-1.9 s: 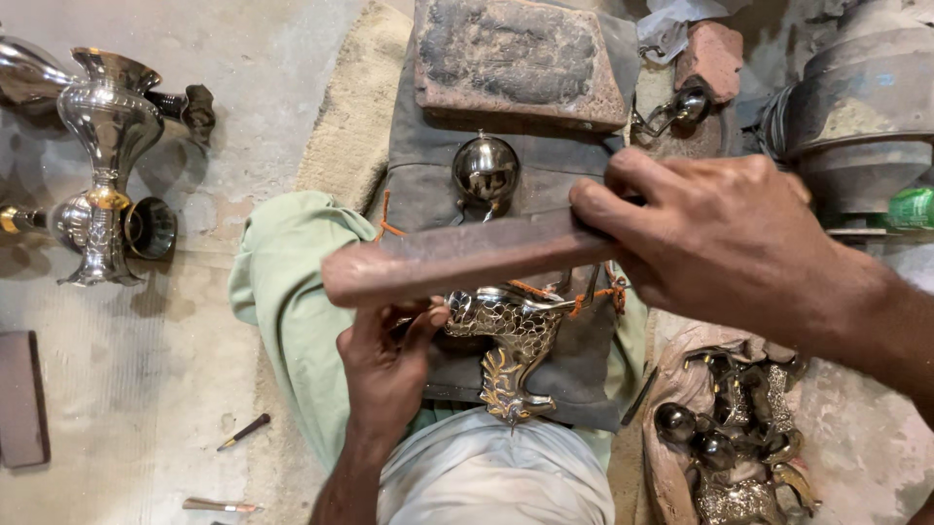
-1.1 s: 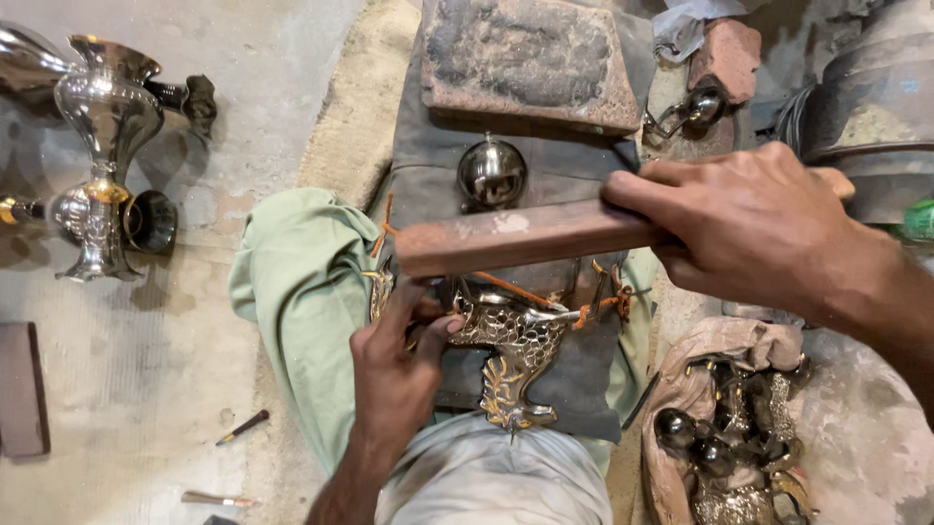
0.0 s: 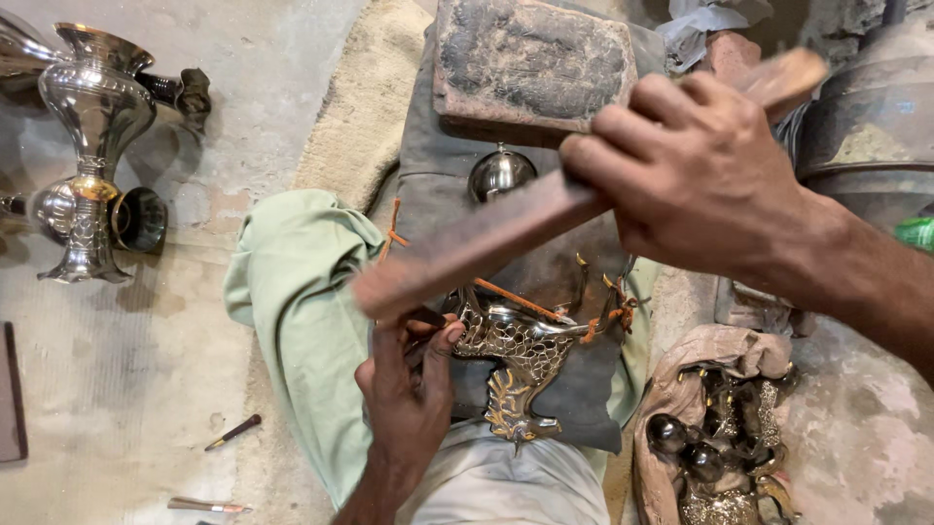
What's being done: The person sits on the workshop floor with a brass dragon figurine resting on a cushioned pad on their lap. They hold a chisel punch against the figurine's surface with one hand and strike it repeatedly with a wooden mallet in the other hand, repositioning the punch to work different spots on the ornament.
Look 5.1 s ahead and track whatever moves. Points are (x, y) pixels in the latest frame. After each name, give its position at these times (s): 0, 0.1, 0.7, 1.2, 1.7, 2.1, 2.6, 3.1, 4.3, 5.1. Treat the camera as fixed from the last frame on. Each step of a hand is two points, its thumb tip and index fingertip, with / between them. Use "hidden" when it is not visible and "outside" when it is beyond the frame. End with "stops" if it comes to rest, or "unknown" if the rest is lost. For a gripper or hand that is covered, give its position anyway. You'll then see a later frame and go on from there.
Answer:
wooden mallet stick: (591, 187) (534, 190) (537, 202) (591, 223) (611, 266) (601, 305) (584, 298) (628, 276) (620, 280) (657, 254)
dark metal chisel punch: (425, 316) (425, 315) (431, 317) (436, 319) (421, 310) (491, 292) (485, 291) (484, 285) (486, 282) (494, 277)
left hand: (447, 331)/(420, 301) (448, 331)/(417, 304) (453, 334)/(420, 302) (457, 332)/(436, 316) (446, 321)/(420, 283) (447, 317)/(491, 276) (430, 315)/(488, 274) (465, 311)/(492, 264) (435, 303)/(483, 266) (452, 301)/(494, 254)
right hand: (607, 185)/(580, 151) (612, 202)/(585, 138) (607, 223)/(579, 146) (629, 223)/(597, 193) (645, 291)/(629, 227) (602, 364)/(624, 309) (613, 344)/(624, 289) (613, 328)/(646, 270) (606, 339)/(623, 290) (620, 313)/(652, 268)

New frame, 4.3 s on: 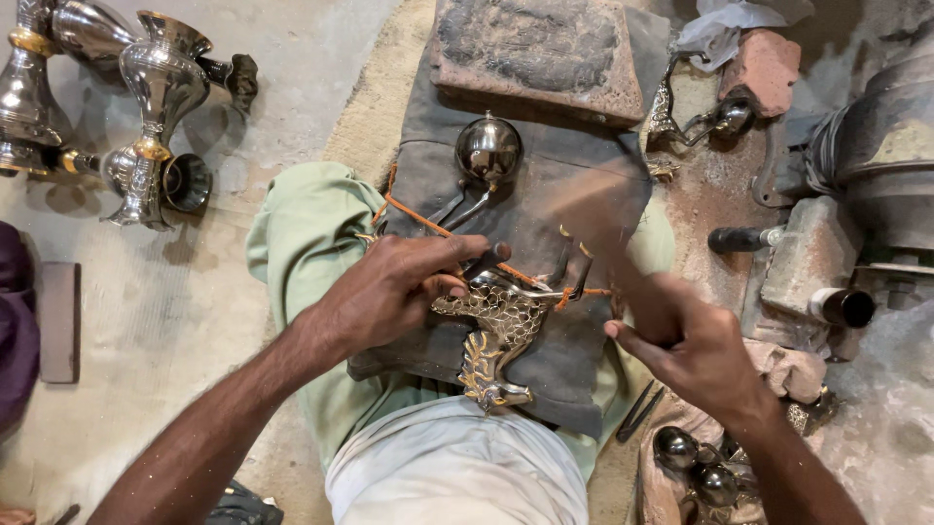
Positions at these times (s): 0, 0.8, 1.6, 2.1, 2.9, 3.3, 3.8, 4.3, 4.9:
wooden mallet stick: (630, 277) (672, 253) (620, 282) (618, 275) (608, 287) (633, 267) (684, 227) (649, 234) (662, 199)
dark metal chisel punch: (486, 262) (494, 257) (494, 258) (492, 255) (491, 259) (487, 244) (492, 244) (484, 235) (486, 233)
left hand: (436, 280)/(484, 245) (452, 278)/(494, 234) (450, 276)/(498, 234) (448, 275)/(493, 231) (439, 273)/(496, 236) (466, 277)/(495, 225) (465, 273)/(497, 222) (468, 265)/(496, 210) (467, 265)/(487, 216)
right hand: (612, 337)/(634, 288) (628, 311)/(667, 268) (629, 327)/(640, 279) (626, 335)/(649, 284) (620, 340)/(634, 286) (633, 329)/(659, 270) (633, 311)/(655, 282) (633, 304)/(648, 250) (632, 284)/(652, 238)

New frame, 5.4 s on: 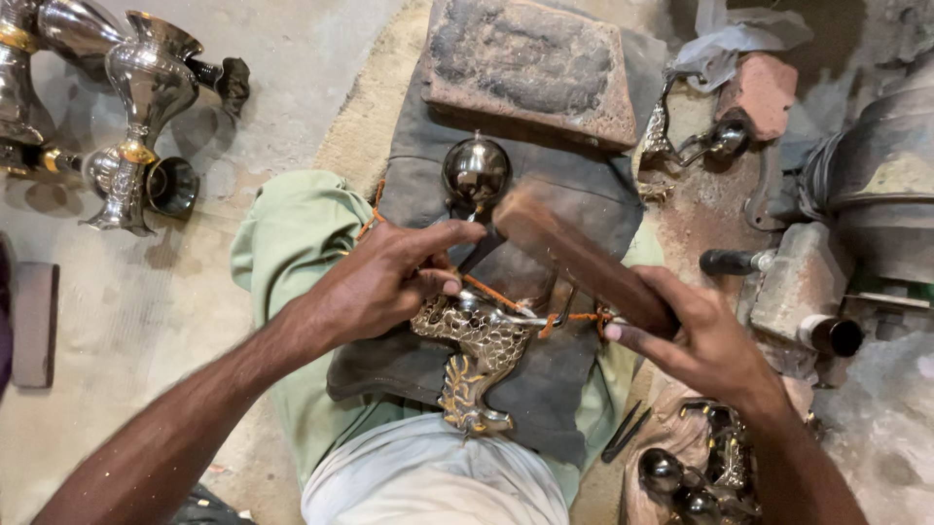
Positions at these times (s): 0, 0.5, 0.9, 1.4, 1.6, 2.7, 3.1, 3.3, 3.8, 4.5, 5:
wooden mallet stick: (595, 273) (604, 267) (598, 286) (589, 261) (619, 235) (605, 300) (584, 280) (514, 318) (552, 252) (608, 306) (655, 357)
dark metal chisel punch: (479, 252) (485, 255) (428, 276) (406, 307) (396, 321) (486, 291) (407, 324) (410, 319) (420, 303) (480, 291) (508, 316)
left hand: (444, 277)/(486, 229) (452, 286)/(487, 235) (440, 305)/(432, 254) (421, 325)/(386, 304) (423, 317)/(398, 293) (458, 310)/(490, 263) (430, 328)/(398, 308) (427, 335)/(407, 318) (431, 317)/(418, 301) (457, 311)/(483, 263) (467, 327)/(515, 296)
right hand: (611, 340)/(619, 287) (618, 338)/(633, 282) (619, 342)/(631, 290) (597, 255)/(593, 217) (617, 243)/(591, 195) (666, 349)/(660, 301) (624, 276)/(613, 235) (578, 292)/(570, 239) (639, 264)/(625, 201) (667, 357)/(668, 307) (610, 383)/(640, 358)

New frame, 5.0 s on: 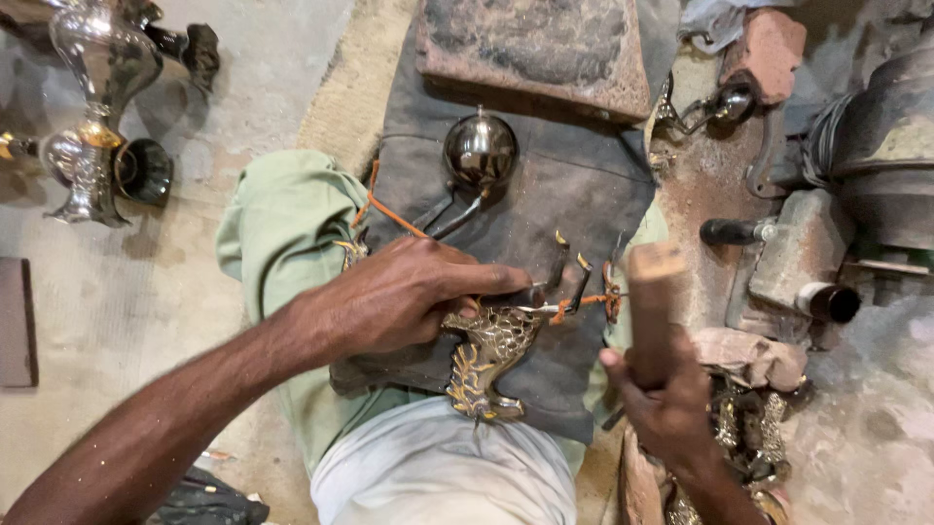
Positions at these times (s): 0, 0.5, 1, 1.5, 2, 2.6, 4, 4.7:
wooden mallet stick: (654, 328) (597, 244) (545, 169) (619, 232) (615, 255) (646, 314) (658, 296) (652, 283)
dark metal chisel punch: (511, 298) (412, 258) (408, 245) (467, 246) (489, 253) (470, 255) (509, 271) (524, 265)
left hand: (469, 310)/(518, 277) (440, 283)/(401, 234) (436, 277)/(394, 223) (455, 277)/(466, 211) (440, 282)/(493, 220) (463, 297)/(496, 243) (487, 283)/(535, 254) (470, 275)/(531, 239)
right hand: (610, 355)/(639, 330) (636, 282)/(651, 223) (641, 201)/(609, 137) (681, 283)/(672, 207) (642, 319)/(664, 261) (612, 382)/(646, 342) (650, 347)/(684, 309) (659, 348)/(689, 308)

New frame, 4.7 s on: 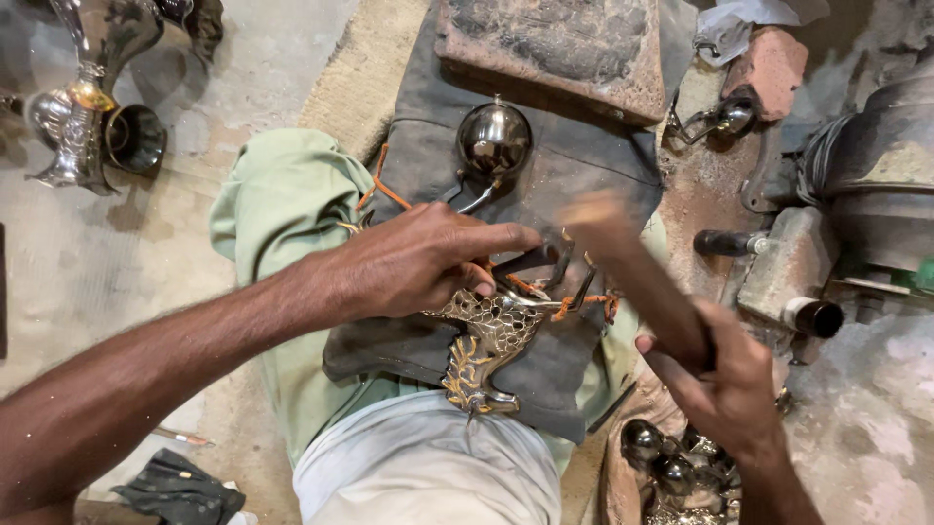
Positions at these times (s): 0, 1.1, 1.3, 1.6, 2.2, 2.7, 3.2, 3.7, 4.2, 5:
wooden mallet stick: (645, 289) (599, 283) (628, 249) (582, 276) (581, 281) (614, 265) (572, 289) (585, 295) (590, 301) (603, 300)
dark metal chisel punch: (524, 262) (478, 242) (475, 238) (476, 238) (479, 237) (481, 236) (483, 245) (484, 263) stops
left hand: (469, 270)/(533, 236) (415, 260)/(489, 214) (427, 265)/(487, 217) (414, 258)/(486, 203) (417, 256)/(491, 202) (409, 259)/(492, 210) (437, 267)/(484, 219) (435, 282)/(488, 242) (413, 281)/(492, 245) (412, 281)/(488, 239)
right hand: (648, 353)/(680, 316) (602, 350)/(632, 303) (592, 330)/(612, 294) (597, 345)/(614, 297) (590, 353)/(596, 304) (605, 335)/(628, 295) (587, 354)/(602, 309) (574, 349)/(606, 311) (589, 349)/(617, 309) (613, 349)/(646, 316)

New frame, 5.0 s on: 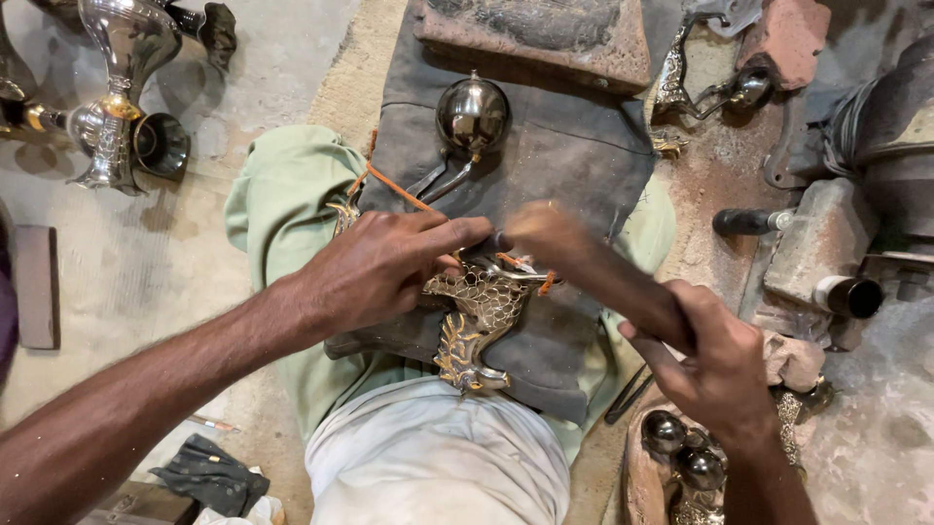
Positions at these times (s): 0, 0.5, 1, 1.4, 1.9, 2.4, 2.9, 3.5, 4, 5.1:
wooden mallet stick: (613, 284) (686, 269) (600, 284) (602, 274) (601, 246) (612, 228) (598, 234) (590, 255) (675, 301) (692, 317)
dark metal chisel punch: (483, 248) (489, 249) (484, 250) (479, 243) (480, 230) (471, 223) (471, 224) (475, 228) (507, 266) (543, 266)
left hand: (416, 269)/(488, 223) (420, 267)/(489, 226) (433, 264)/(493, 221) (450, 268)/(487, 225) (453, 257)/(480, 214) (446, 256)/(473, 203) (435, 253)/(471, 204) (445, 254)/(478, 205) (459, 285)/(513, 249) (495, 275)/(545, 257)
right hand: (626, 335)/(659, 299) (628, 323)/(649, 303) (614, 337)/(642, 299) (606, 329)/(630, 281) (612, 308)/(629, 270) (616, 307)/(631, 256) (616, 303)/(633, 260) (608, 322)/(624, 273) (638, 350)/(692, 316) (643, 364)/(697, 339)

